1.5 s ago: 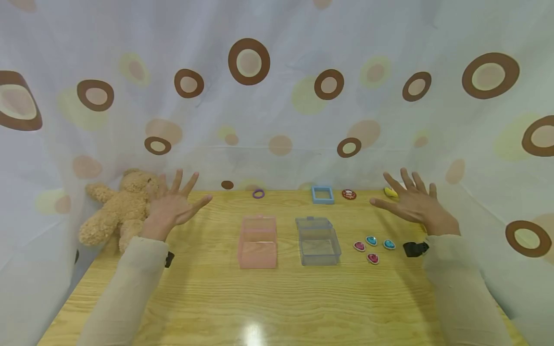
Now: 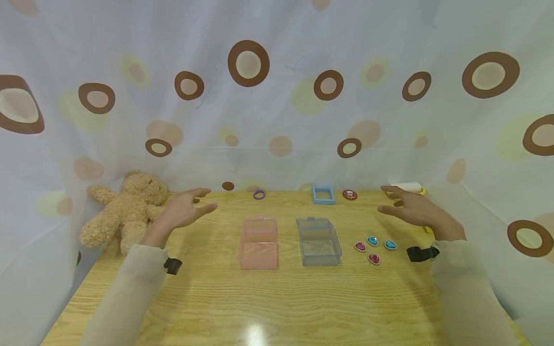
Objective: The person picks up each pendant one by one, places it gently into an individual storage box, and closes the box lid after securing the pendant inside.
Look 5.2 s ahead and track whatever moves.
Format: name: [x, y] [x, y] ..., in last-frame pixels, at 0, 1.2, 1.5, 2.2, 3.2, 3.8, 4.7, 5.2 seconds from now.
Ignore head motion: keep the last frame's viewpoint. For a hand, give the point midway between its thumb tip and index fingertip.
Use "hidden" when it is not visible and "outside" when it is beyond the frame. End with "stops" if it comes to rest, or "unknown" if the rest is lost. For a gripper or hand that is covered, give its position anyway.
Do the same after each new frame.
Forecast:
left hand: [224, 196] [255, 212] [263, 215] [287, 225] [307, 239] [311, 242] stops
right hand: [382, 196] [378, 213] [376, 217] [376, 226] [374, 237] stops

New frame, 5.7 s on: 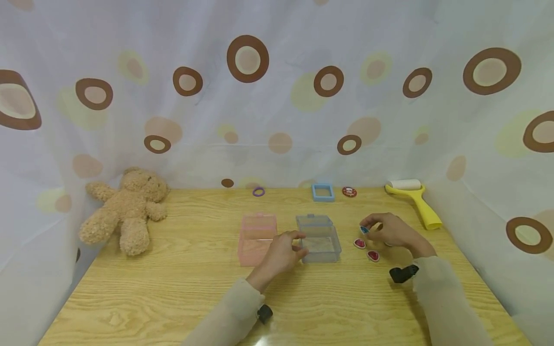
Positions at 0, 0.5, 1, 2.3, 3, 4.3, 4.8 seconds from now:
blue gem pendant: [364, 230] [350, 226] [332, 230] [323, 244] stops
right hand: [364, 228] [352, 226] [335, 229] [326, 243] [326, 243] [351, 223] [367, 222]

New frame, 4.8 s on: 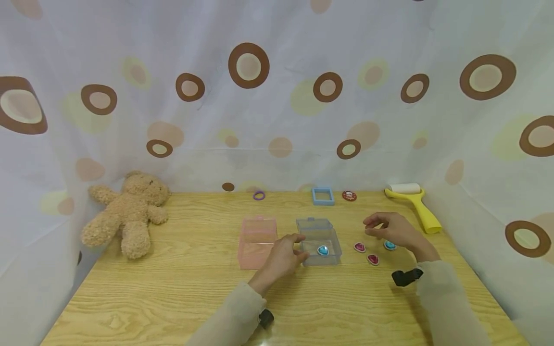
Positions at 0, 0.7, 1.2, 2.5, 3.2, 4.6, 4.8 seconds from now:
blue gem pendant: [390, 245] [390, 245] [390, 244] [387, 244] [368, 231] [326, 235] [324, 238]
right hand: [367, 225] [384, 232] [388, 242] [386, 243] [368, 230] [329, 235] [327, 237]

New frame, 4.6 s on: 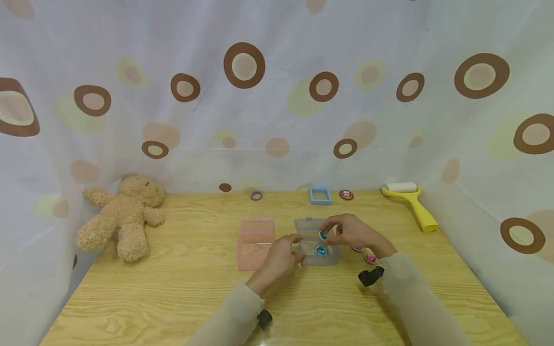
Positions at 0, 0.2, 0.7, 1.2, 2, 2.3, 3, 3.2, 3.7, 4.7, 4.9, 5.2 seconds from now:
blue gem pendant: [321, 251] [321, 251] [321, 251] [321, 251] [310, 254] stops
blue gem pendant: [324, 235] [321, 237] [320, 242] [320, 246] [320, 249] stops
left hand: [310, 243] [310, 243] [310, 243] [310, 243] [309, 243] [309, 244] [302, 239] [294, 237] [271, 232] [245, 234] [246, 237] [248, 239]
right hand: [326, 235] [324, 237] [322, 241] [322, 243] [323, 244] [323, 242] [332, 230] [336, 227] [344, 225] [355, 231] [357, 234] [357, 239]

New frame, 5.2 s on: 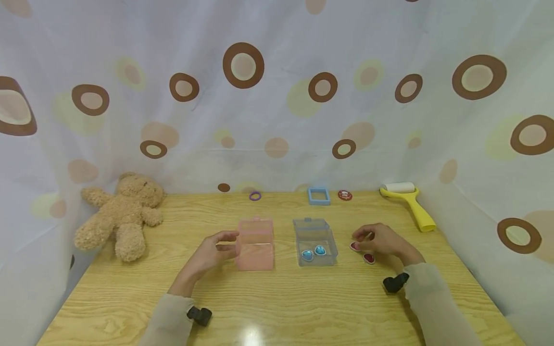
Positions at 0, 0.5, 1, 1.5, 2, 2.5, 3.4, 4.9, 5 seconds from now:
pink gem pendant: [356, 247] [356, 246] [356, 244] [353, 237] [342, 228] [320, 226] [286, 229] [258, 252] [258, 253]
right hand: [356, 239] [358, 243] [358, 243] [356, 236] [344, 228] [325, 227] [292, 230] [265, 251] [265, 252]

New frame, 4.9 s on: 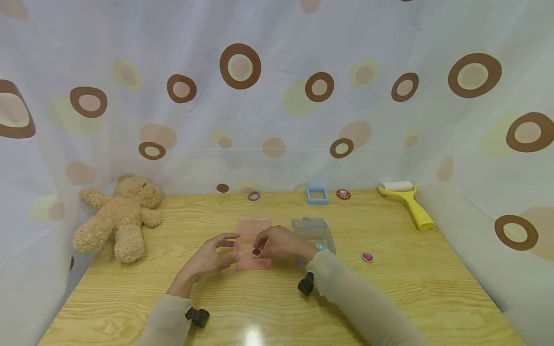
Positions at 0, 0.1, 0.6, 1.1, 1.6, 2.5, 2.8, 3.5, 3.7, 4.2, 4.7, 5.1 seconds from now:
right hand: [264, 251] [264, 251] [263, 252] [265, 249] [273, 239] [312, 226] [324, 225] [347, 230] [354, 235] [363, 247] [367, 254] [365, 253]

